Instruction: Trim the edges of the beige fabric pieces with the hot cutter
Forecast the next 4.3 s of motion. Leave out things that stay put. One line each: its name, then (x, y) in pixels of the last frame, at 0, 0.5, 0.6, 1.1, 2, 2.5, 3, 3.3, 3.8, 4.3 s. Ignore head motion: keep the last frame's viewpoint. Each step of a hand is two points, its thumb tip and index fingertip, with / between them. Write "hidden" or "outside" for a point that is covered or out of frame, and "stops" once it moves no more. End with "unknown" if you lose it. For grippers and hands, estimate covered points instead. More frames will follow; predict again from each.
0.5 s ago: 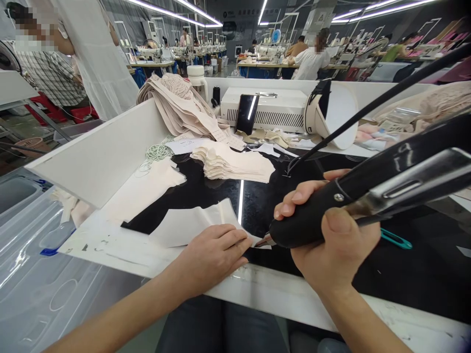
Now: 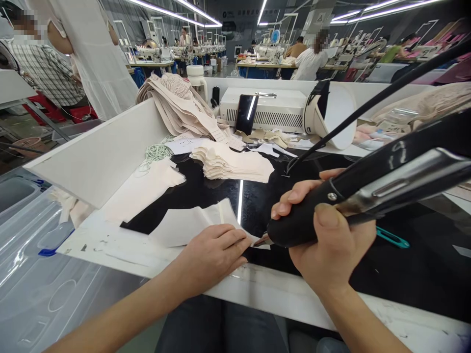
black hot cutter: (368, 188) (383, 195) (382, 195) (394, 171) (386, 156) (362, 165) (356, 172) (349, 173) (349, 176) (369, 160)
beige fabric piece: (202, 222) (201, 221) (200, 221) (218, 219) (208, 251) (206, 251) (204, 252) (204, 253) (204, 254) (224, 235)
left hand: (251, 259)/(252, 242) (248, 258)/(251, 243) (248, 257)/(251, 242) (224, 238)/(233, 233) (241, 247)/(262, 231) (238, 252)/(248, 237) (238, 251)/(252, 235) (238, 254)/(258, 232) (239, 255)/(259, 231) (218, 239)/(229, 242)
right hand: (308, 198)/(324, 180) (325, 204)/(341, 182) (325, 203)/(342, 182) (323, 186)/(339, 173) (331, 165)/(328, 165) (312, 180)/(302, 176) (304, 188)/(300, 174) (297, 190)/(293, 176) (287, 197)/(293, 180) (298, 188)/(316, 178)

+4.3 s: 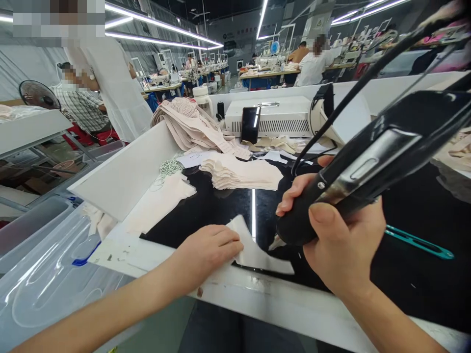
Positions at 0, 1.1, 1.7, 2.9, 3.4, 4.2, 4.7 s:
black hot cutter: (368, 167) (366, 215) (330, 146) (343, 155) (331, 160) (345, 164) (377, 168)
left hand: (231, 249)/(242, 252) (245, 230)/(249, 234) (242, 231)/(250, 228) (243, 235)/(247, 231) (240, 237)/(247, 233) (245, 251)/(251, 247) (245, 253)/(250, 249)
right hand: (299, 196)/(320, 185) (313, 222)/(334, 190) (274, 163)/(291, 158) (280, 171)/(293, 172) (269, 176)/(281, 168) (281, 183)/(298, 171) (299, 188)/(314, 173)

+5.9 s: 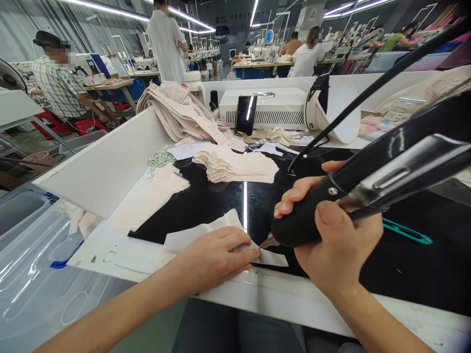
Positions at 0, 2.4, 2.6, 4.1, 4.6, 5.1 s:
black hot cutter: (379, 176) outside outside hidden hidden hidden
beige fabric piece: (217, 230) (243, 235) (247, 228) (240, 163) (238, 167) (235, 166)
left hand: (252, 263)/(256, 256) (241, 199)/(229, 206) (235, 182)/(236, 211) (216, 155)/(213, 149) (214, 154)/(212, 151) (230, 158)/(230, 153)
right hand: (311, 193)/(326, 170) (236, 208)/(233, 210) (228, 199)/(224, 205) (259, 148)/(261, 149) (257, 157)/(258, 155) (233, 170)/(228, 162)

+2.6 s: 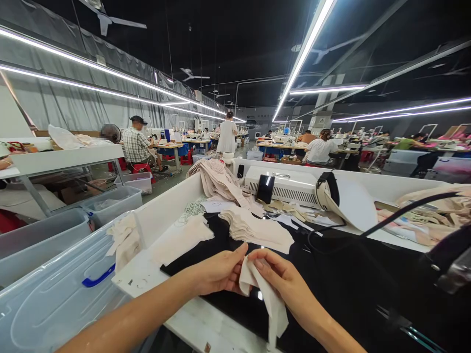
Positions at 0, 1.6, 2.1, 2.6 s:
beige fabric piece: (263, 292) (260, 225) (258, 229) (256, 228)
left hand: (256, 242)/(253, 273) (240, 213)/(238, 208) (238, 212)/(236, 209) (252, 219)/(252, 214)
right hand: (250, 255)/(244, 262) (279, 216)/(281, 217) (277, 224)/(278, 222) (253, 231)/(249, 221)

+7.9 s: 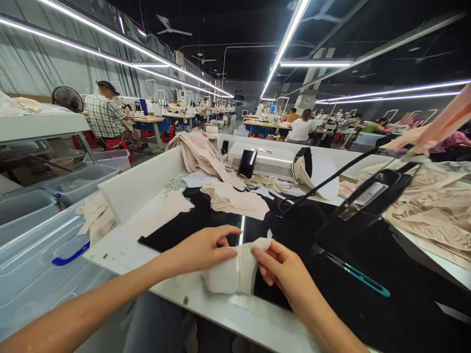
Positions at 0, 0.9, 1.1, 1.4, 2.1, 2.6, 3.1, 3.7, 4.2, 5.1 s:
black hot cutter: (362, 206) (362, 206) (362, 206) (362, 206) (351, 212) (318, 231) (307, 228) (305, 229) (306, 229) (311, 227)
beige fabric piece: (235, 269) (222, 240) stops
left hand: (237, 254)/(242, 236) (233, 257)/(239, 257) (234, 258)/(240, 258) (236, 260)/(242, 260) (254, 286)/(250, 280) (256, 276)/(253, 281) (258, 278)/(257, 280) (252, 277)/(254, 279) (249, 279)/(253, 281) (248, 276)/(250, 279)
right hand: (245, 242)/(250, 253) (271, 283)/(263, 285) (270, 283)/(256, 271) (282, 294)/(264, 281) (325, 212)/(353, 202) (293, 236)/(304, 231) (284, 229)/(307, 215) (282, 229)/(307, 212) (283, 228)/(308, 214) (283, 225)/(309, 216)

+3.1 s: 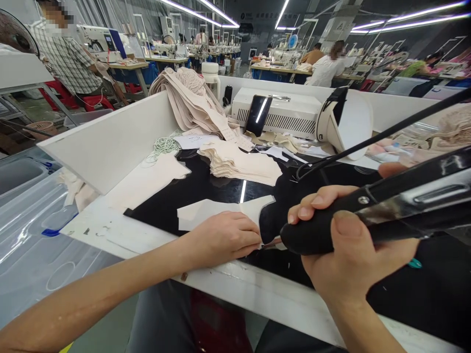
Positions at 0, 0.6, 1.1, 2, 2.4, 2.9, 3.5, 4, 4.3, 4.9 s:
black hot cutter: (386, 209) (384, 209) (385, 209) (388, 205) (385, 202) (384, 202) (389, 202) outside (436, 164) (418, 169)
beige fabric piece: (224, 209) (224, 209) (224, 210) (223, 209) (223, 210) (223, 210) (224, 211) (218, 223) (213, 229) (209, 228)
left hand: (262, 246)/(260, 246) (255, 245)/(258, 246) (252, 246)/(256, 247) (252, 245)/(253, 246) (253, 245)/(255, 248) (254, 247)/(255, 248) (251, 246)/(256, 243) (240, 263)/(246, 260) (266, 239)/(268, 236) (261, 236)/(264, 230)
right hand: (322, 205)/(363, 181) (318, 204)/(365, 177) (321, 203)/(365, 180) (317, 197)/(362, 182) (315, 199)/(356, 185) (305, 194)/(353, 185) (300, 200)/(341, 189) (354, 170)/(385, 175) (348, 164)/(365, 174) (323, 170)/(355, 176)

